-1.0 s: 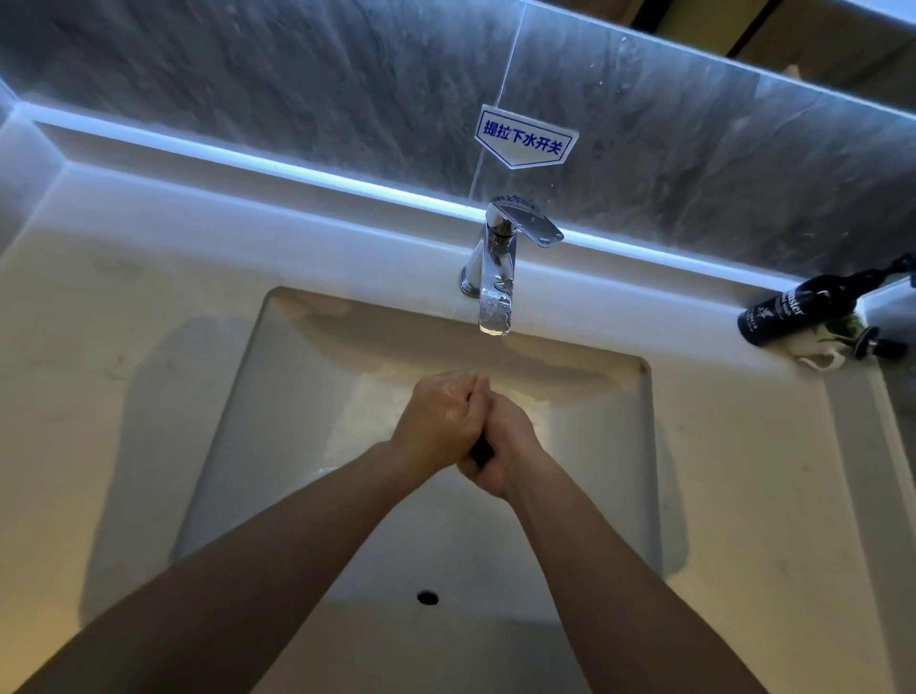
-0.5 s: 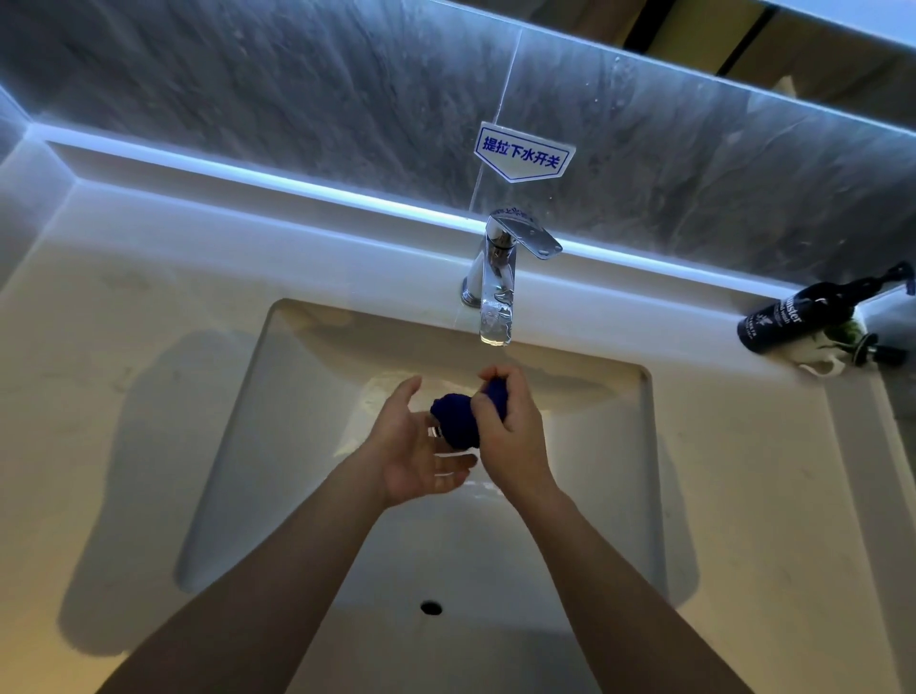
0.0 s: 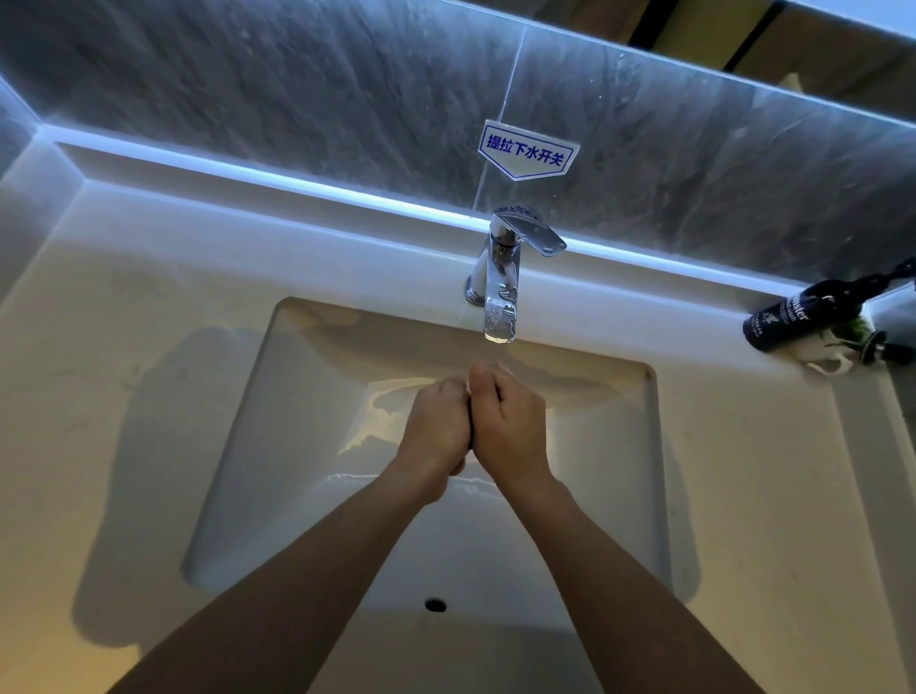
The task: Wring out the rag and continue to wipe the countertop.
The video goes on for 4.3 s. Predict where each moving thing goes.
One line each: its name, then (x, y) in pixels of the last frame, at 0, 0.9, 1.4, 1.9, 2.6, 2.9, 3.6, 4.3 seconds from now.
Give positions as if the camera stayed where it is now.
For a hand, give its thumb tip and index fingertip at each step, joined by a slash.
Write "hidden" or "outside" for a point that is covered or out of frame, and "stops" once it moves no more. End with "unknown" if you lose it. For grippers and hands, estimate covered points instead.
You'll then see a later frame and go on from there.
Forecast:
dark blue rag: (471, 421) (465, 414) (472, 408) (475, 443) (446, 426) (407, 416) (171, 389) (71, 366)
left hand: (464, 380)/(475, 409) (449, 396)/(467, 406) (467, 373)/(477, 413) (470, 393)/(465, 423) (432, 407)/(435, 390) (364, 382)/(385, 389) (77, 343)/(70, 337) (6, 497)/outside
right hand: (479, 364)/(483, 405) (472, 378)/(469, 397) (488, 354)/(480, 397) (464, 426)/(465, 427) (462, 400)/(457, 399) (443, 406)/(441, 386) (213, 357)/(216, 304) (23, 418)/(65, 332)

